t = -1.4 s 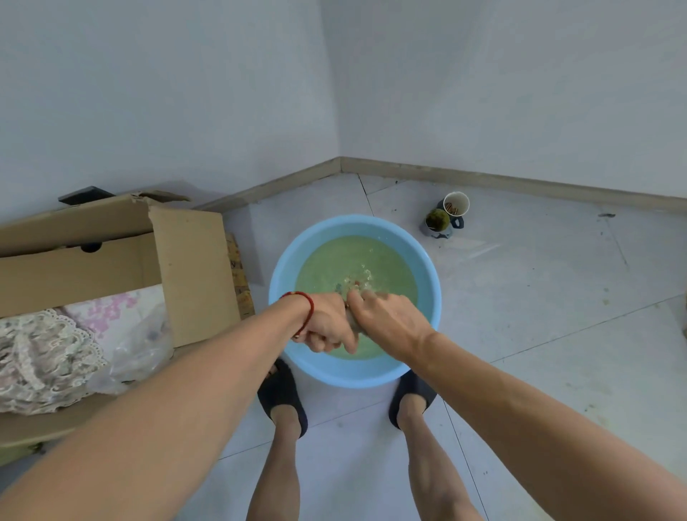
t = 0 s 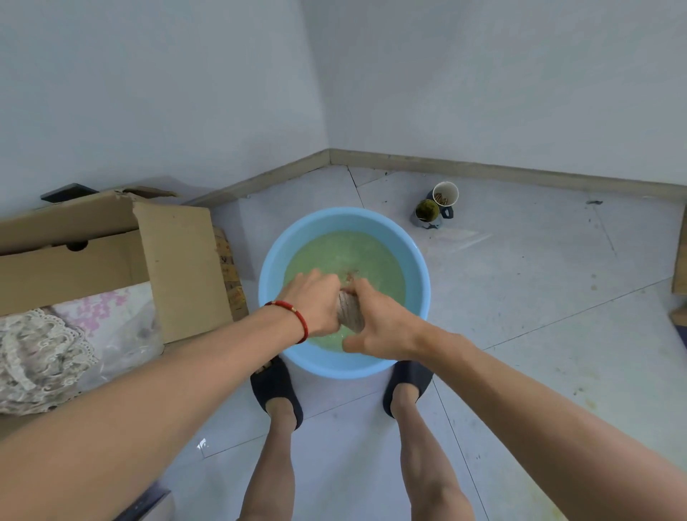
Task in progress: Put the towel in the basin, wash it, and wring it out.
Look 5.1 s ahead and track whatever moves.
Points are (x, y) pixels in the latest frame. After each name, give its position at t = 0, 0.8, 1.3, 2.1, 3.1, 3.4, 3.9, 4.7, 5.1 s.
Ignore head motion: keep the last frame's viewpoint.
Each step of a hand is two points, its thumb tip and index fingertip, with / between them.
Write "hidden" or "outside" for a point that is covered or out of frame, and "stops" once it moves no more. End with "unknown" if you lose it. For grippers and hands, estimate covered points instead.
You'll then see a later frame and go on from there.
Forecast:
yellow and grey towel: (349, 309) (347, 310) (343, 306) (344, 327) hidden hidden hidden hidden hidden
left hand: (327, 315)/(326, 312) (331, 299)/(330, 300) (339, 331)/(332, 331) (346, 364)/(351, 310) unknown
right hand: (343, 339)/(347, 305) (343, 322)/(351, 321) (350, 297)/(352, 292) (336, 379)/(361, 350) unknown

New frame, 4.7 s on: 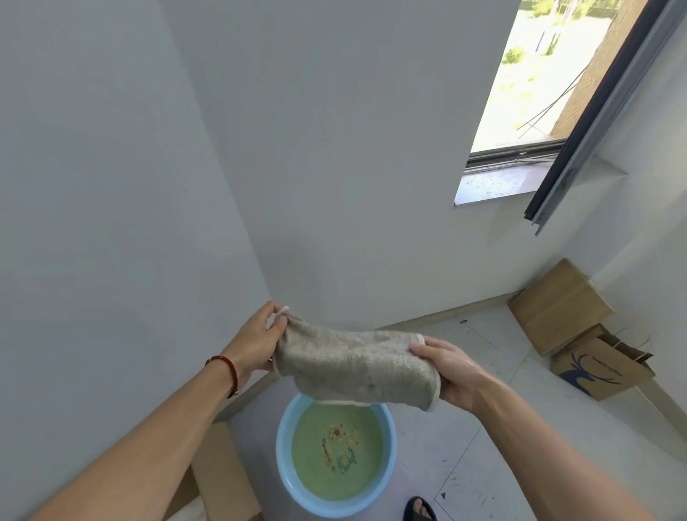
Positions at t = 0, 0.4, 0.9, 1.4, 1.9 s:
yellow and grey towel: (359, 364) (359, 324) (368, 321) (383, 384) (404, 458)
left hand: (286, 314)/(296, 321) (281, 297)/(287, 295) (289, 280)/(318, 295) (369, 346)/(395, 357) (398, 460)/(398, 457)
right hand: (409, 346)/(399, 344) (437, 310)/(428, 312) (452, 285)/(438, 301) (423, 352)/(408, 349) (417, 452)/(420, 457)

